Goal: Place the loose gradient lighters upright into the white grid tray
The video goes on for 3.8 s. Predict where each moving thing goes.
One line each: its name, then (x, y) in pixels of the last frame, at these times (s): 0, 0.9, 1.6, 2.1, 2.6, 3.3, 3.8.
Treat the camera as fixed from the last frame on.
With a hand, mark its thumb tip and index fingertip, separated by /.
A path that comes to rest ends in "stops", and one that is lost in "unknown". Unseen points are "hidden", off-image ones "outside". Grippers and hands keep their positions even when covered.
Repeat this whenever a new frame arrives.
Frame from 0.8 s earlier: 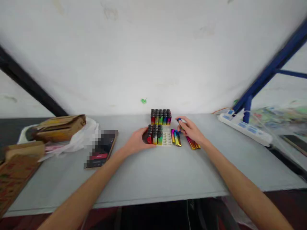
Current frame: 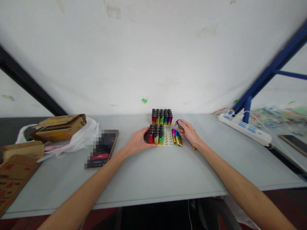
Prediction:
blue-gold gradient lighter: (180, 125) (179, 126) (182, 126) (182, 127) (182, 127) (176, 124) (171, 126)
right hand: (176, 121)/(175, 126) (176, 122)/(175, 127) (174, 123)/(181, 131) (177, 126)/(183, 133) (176, 126)/(182, 133) (174, 124)/(173, 128) (170, 122)/(172, 128)

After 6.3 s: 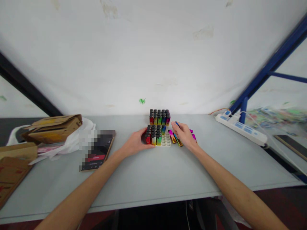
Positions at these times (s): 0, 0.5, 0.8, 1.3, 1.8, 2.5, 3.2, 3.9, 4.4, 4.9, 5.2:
blue-gold gradient lighter: (177, 126) (177, 129) (176, 128) (173, 126) (169, 130) (165, 132) stops
blue-gold gradient lighter: (179, 141) (179, 141) (179, 141) (179, 141) (179, 141) (179, 141) (179, 141) (178, 139) (177, 129) (176, 127) (177, 130)
right hand: (171, 122)/(177, 131) (172, 128)/(176, 134) (169, 126)/(175, 134) (171, 124)/(169, 125) (168, 127)/(168, 127) (166, 132)/(164, 129) (178, 126)/(178, 127) (175, 135)/(174, 131) (176, 126)/(174, 126) (173, 124)/(173, 131) (170, 128)/(178, 135)

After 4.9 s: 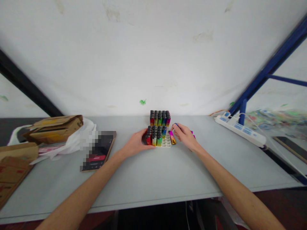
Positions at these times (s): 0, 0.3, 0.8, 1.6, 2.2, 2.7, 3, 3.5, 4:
blue-gold gradient lighter: (177, 128) (177, 131) (175, 133) (174, 134) (173, 134) (171, 130) (169, 132) (167, 133) (165, 134)
right hand: (173, 125)/(173, 132) (170, 129)/(178, 136) (167, 131)/(174, 138) (167, 134)/(173, 141) (167, 135)/(173, 141) (166, 131)/(167, 136) (167, 132)/(167, 136) (166, 134)/(167, 136) (165, 136)/(165, 136)

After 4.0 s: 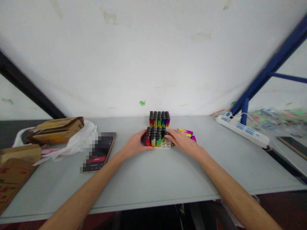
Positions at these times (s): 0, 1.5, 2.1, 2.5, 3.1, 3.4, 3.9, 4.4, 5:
blue-gold gradient lighter: (189, 135) (183, 133) (183, 125) (181, 128) (176, 133) (176, 133) stops
right hand: (165, 136)/(165, 136) (184, 131)/(184, 132) (179, 125)/(178, 126) unknown

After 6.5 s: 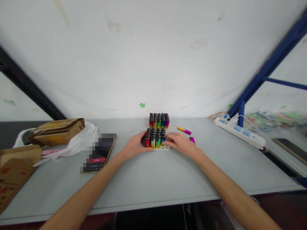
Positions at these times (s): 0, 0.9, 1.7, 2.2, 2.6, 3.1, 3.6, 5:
pink-gold gradient lighter: (184, 130) (184, 126) (181, 127) (178, 129) (178, 132) (177, 133) (177, 133) (172, 130)
right hand: (164, 141)/(167, 143) (182, 126)/(181, 125) (179, 123)/(178, 128) (174, 125)/(176, 133) (172, 129)/(178, 138) (172, 132)/(177, 139) (170, 130)/(176, 139) (170, 129)/(170, 135)

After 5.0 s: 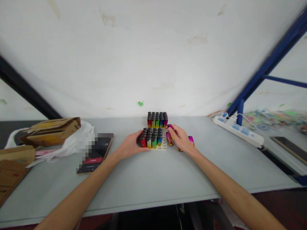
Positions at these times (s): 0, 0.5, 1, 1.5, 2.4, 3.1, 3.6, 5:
pink-gold gradient lighter: (170, 129) (168, 132) (165, 133) stops
pink-gold gradient lighter: (169, 139) (169, 139) (169, 139) (170, 138) (177, 126) (177, 130) (176, 131) (175, 134)
right hand: (169, 128)/(168, 134) (167, 130)/(167, 133) (164, 135)/(165, 136) (170, 137)/(168, 133) (176, 124)/(174, 122) (171, 126)/(176, 135) (172, 131)/(176, 136) (170, 133)/(175, 139)

